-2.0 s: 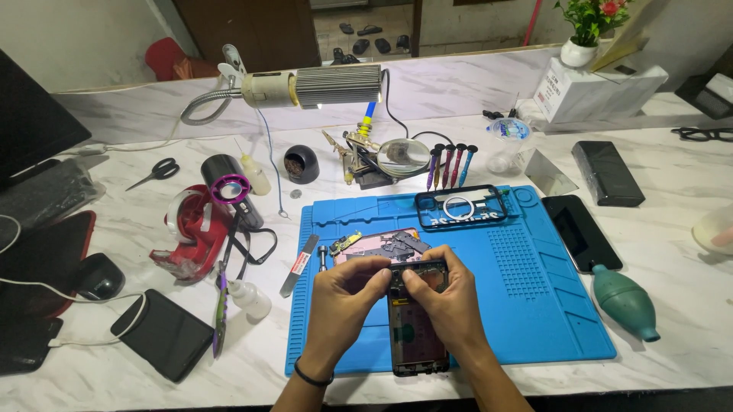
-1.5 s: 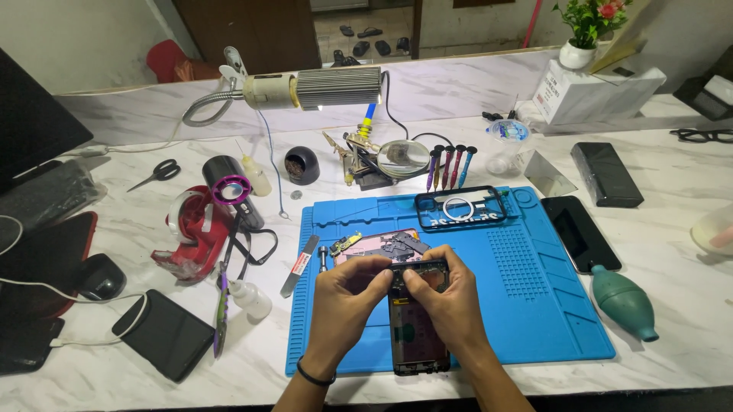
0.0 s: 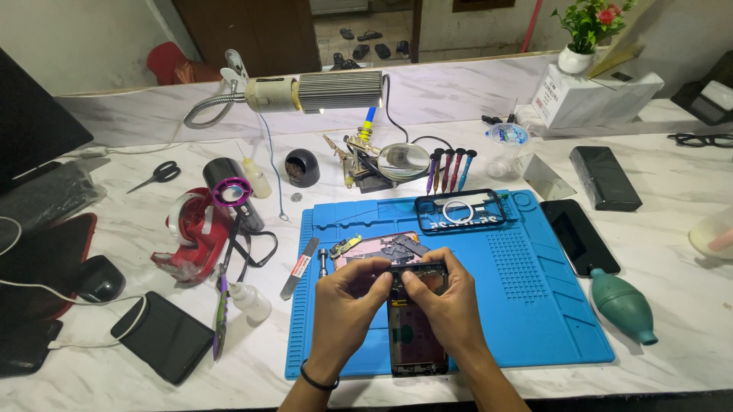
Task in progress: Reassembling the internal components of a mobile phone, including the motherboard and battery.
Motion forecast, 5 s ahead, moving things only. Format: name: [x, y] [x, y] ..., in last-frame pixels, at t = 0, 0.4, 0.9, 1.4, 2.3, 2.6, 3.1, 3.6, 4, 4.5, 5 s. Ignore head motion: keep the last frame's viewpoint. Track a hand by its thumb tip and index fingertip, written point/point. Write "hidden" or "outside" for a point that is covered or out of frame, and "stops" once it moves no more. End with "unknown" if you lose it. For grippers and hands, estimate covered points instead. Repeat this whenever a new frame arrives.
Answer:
opened phone with exposed battery and motherboard: [418, 318] [417, 319] [432, 301] [427, 293] [401, 308] stops
left hand: [390, 276]/[393, 266] [391, 277]/[393, 258] [378, 314]/[395, 300] [410, 306]/[398, 292] [381, 317]/[372, 301] stops
right hand: [405, 275]/[419, 276] [410, 271]/[421, 274] [448, 250]/[460, 261] [461, 253]/[465, 263] [443, 280]/[433, 265] stops

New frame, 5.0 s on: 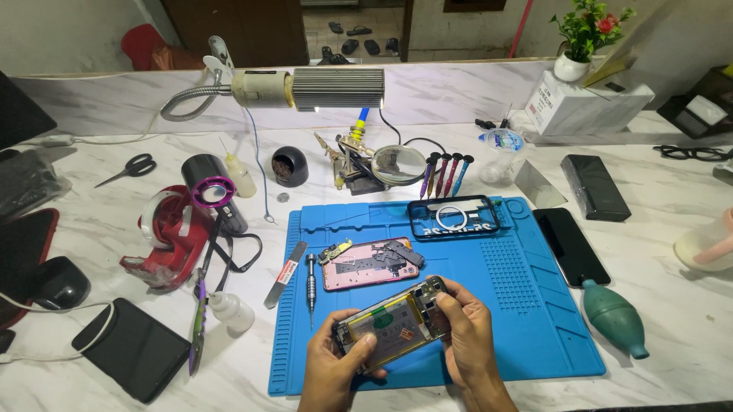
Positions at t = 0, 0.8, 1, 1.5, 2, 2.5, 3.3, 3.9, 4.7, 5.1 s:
opened phone with exposed battery and motherboard: [394, 324] [394, 324] [394, 324] [394, 325] [386, 313] [405, 342] [413, 352] [414, 356] stops
left hand: [372, 336]/[365, 317] [373, 336]/[364, 318] [373, 336]/[364, 317] [374, 335]/[365, 317] [365, 327]/[353, 314] [370, 310]/[376, 296] [394, 300]/[400, 301] stops
right hand: [439, 292]/[429, 278] [440, 294]/[431, 280] [440, 293]/[430, 280] [440, 292]/[431, 281] [420, 300]/[427, 265] [425, 310]/[433, 266] [420, 318]/[422, 270] stops

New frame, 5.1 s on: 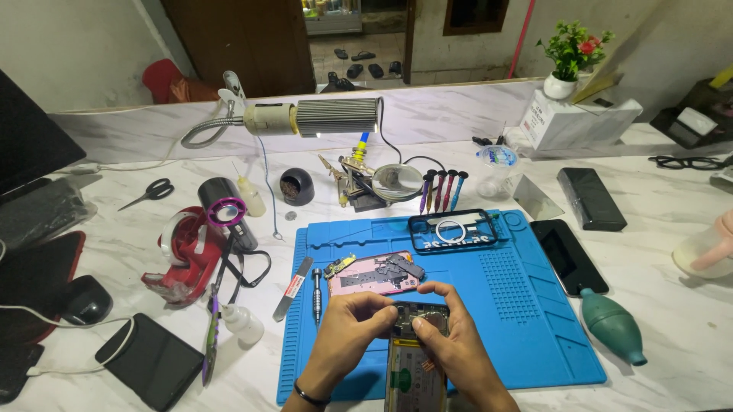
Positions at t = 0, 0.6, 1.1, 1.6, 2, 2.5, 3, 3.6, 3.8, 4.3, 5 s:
opened phone with exposed battery and motherboard: [417, 362] [418, 345] [412, 341] [410, 340] [411, 343] [410, 341] [414, 339] [414, 344] [416, 348] stops
left hand: [397, 309]/[399, 311] [399, 308]/[405, 304] [390, 303]/[395, 298] [388, 299]/[393, 294] [389, 301]/[394, 295] [389, 299]/[394, 293] [391, 299]/[396, 294] [393, 301]/[399, 294] [393, 303]/[399, 298] stops
right hand: [413, 320]/[416, 290] [412, 308]/[417, 285] [407, 301]/[414, 288] [410, 298]/[409, 289] [411, 296]/[401, 284] [415, 295]/[403, 289] [419, 293]/[405, 282] [416, 298]/[407, 286] [412, 299]/[406, 290] [410, 300]/[408, 297] [408, 301]/[406, 298]

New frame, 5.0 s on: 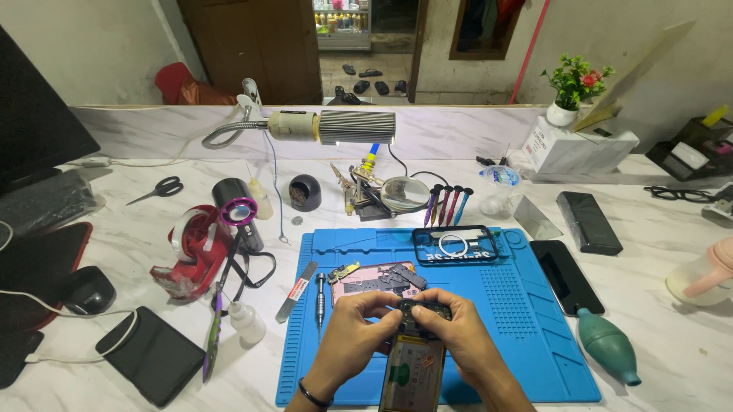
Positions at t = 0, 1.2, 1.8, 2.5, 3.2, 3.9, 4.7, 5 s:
opened phone with exposed battery and motherboard: [417, 356] [415, 351] [418, 348] [406, 312] [410, 351] stops
left hand: [401, 312]/[406, 308] [395, 306]/[397, 300] [382, 315]/[387, 303] [356, 325]/[351, 298] [392, 333]/[394, 314] [407, 319]/[417, 305] [405, 327]/[418, 312] [405, 326]/[418, 310]
right hand: [413, 309]/[411, 305] [422, 329]/[410, 313] [422, 333]/[423, 310] [447, 312]/[421, 299] [410, 333]/[419, 305] stops

